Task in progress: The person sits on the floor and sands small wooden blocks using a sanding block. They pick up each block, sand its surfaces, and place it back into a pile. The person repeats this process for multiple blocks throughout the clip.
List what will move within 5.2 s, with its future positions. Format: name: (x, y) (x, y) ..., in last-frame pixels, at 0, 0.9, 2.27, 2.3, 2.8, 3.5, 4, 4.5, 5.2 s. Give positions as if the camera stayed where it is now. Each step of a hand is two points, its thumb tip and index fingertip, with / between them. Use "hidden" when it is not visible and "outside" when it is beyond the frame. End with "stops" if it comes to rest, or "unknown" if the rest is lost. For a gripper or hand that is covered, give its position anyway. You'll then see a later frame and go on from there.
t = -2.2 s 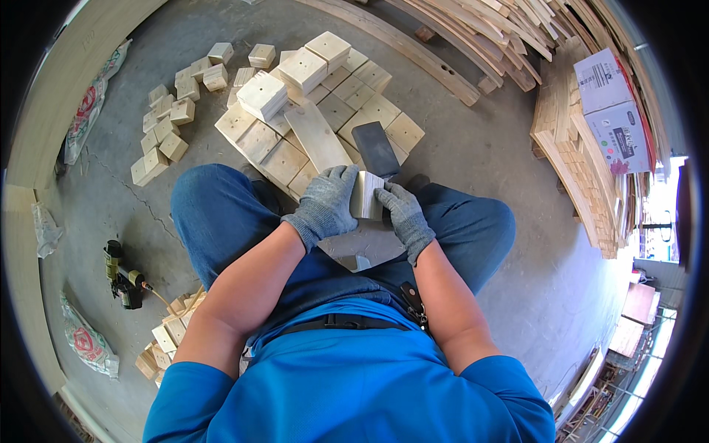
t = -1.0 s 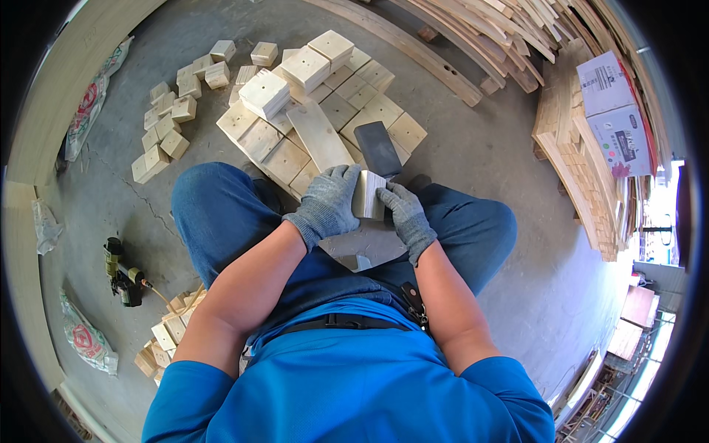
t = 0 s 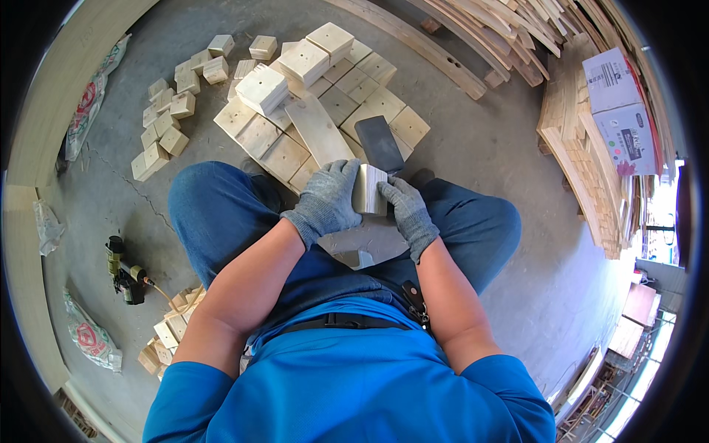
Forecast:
small pale wooden block: (370, 189) (372, 189) (360, 151) (356, 148) (331, 145) (335, 145) (344, 150) (341, 156) (344, 157)
dark gray sanding block: (379, 144) (379, 144) (379, 144) (379, 144) (372, 135) (384, 127) (335, 172) (330, 118) (339, 152)
left hand: (358, 216)/(354, 161) (358, 215)/(355, 161) (370, 183)/(340, 131) (370, 179)/(339, 130) (345, 166)/(322, 136) (350, 172)/(323, 133) (355, 175)/(337, 140) (349, 179)/(327, 139) (350, 183)/(328, 141)
right hand: (382, 185)/(379, 183) (383, 185)/(380, 182) (414, 163)/(424, 151) (409, 162)/(423, 147) (363, 162)/(388, 125) (382, 151)/(405, 119) (346, 204)/(345, 165) (335, 141)/(339, 109) (352, 177)/(353, 143)

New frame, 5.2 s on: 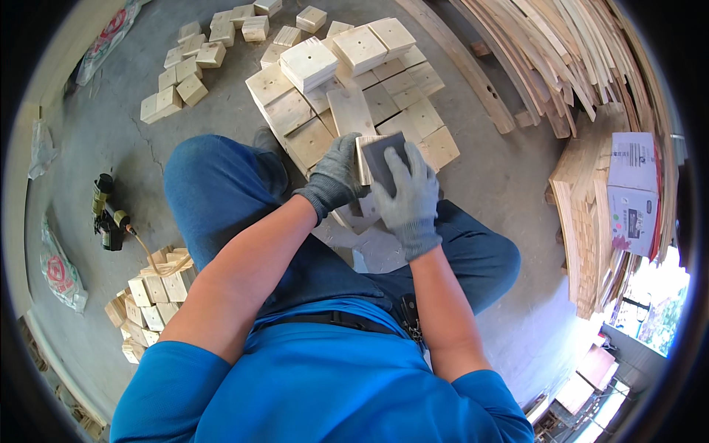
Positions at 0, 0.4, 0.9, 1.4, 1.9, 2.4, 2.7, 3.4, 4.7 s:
small pale wooden block: (370, 157) (369, 157) (370, 158) (377, 156) (377, 160) (371, 159) (366, 157) (379, 135) (377, 157)
dark gray sanding block: (389, 164) (390, 151) (387, 156) (388, 186) (402, 118) (519, 178) (537, 185) (523, 192) (401, 202)
left hand: (369, 185)/(358, 137) (367, 185)/(359, 137) (368, 184)/(358, 137) (370, 186)/(363, 138) (370, 187)/(360, 138) (371, 194)/(350, 124) (359, 191)/(349, 121) (366, 166)/(378, 112) (375, 187)/(362, 134)
right hand: (377, 182)/(389, 149) (379, 172)/(392, 138) (377, 172)/(389, 139) (377, 206)/(392, 172) (393, 135)/(408, 104) (521, 177)/(508, 158) (529, 182)/(514, 157) (508, 180)/(503, 160) (381, 223)/(402, 186)

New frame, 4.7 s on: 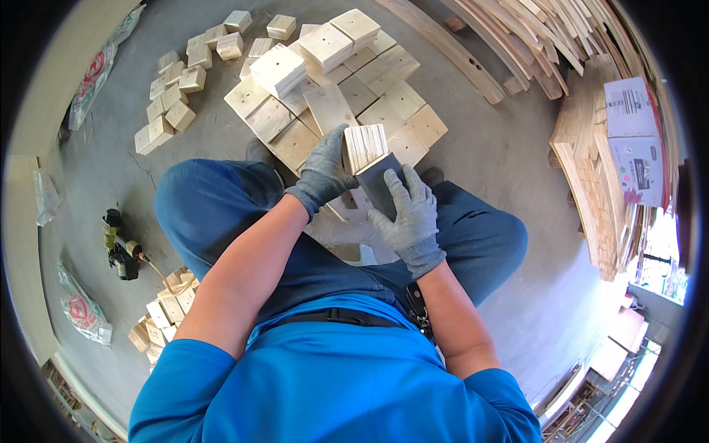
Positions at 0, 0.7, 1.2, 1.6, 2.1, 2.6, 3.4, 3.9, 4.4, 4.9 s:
dark gray sanding block: (384, 186) (406, 184) (411, 182) (416, 182) (415, 182) (419, 183) (390, 177) (414, 169) (441, 149) (418, 156)
left hand: (367, 178)/(347, 128) (366, 180)/(350, 128) (366, 181)/(356, 127) (361, 172)/(358, 149) (363, 168)/(357, 153) (333, 150)/(329, 120) (363, 180)/(350, 127) stops
right hand: (377, 213)/(390, 172) (394, 207)/(408, 167) (395, 206)/(418, 168) (398, 201)/(425, 167) (397, 201)/(424, 168) (401, 201)/(426, 168) (388, 200)/(398, 161) (400, 182)/(420, 151) (424, 166)/(444, 135) (410, 176)/(427, 140)

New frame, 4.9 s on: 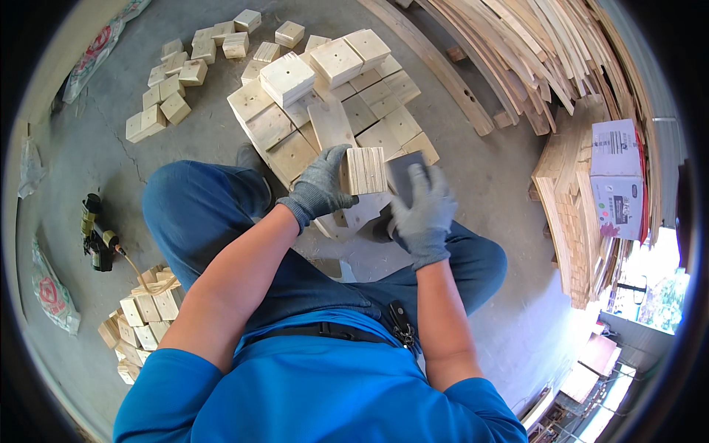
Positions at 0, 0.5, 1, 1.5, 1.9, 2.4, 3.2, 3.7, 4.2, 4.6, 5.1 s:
dark gray sanding block: (410, 181) (390, 184) (397, 179) (410, 132) (395, 204) (404, 150) (376, 150) (383, 163) (378, 203) (364, 126) (383, 211)
right hand: (401, 199)/(421, 167) (392, 207)/(408, 170) (386, 205)/(406, 169) (398, 155)/(420, 127) (379, 218)/(400, 184) (387, 168)/(413, 137) (368, 172)/(385, 139) (368, 191)/(384, 156) (367, 229)/(379, 191) (352, 149)/(365, 117) (371, 230)/(383, 193)

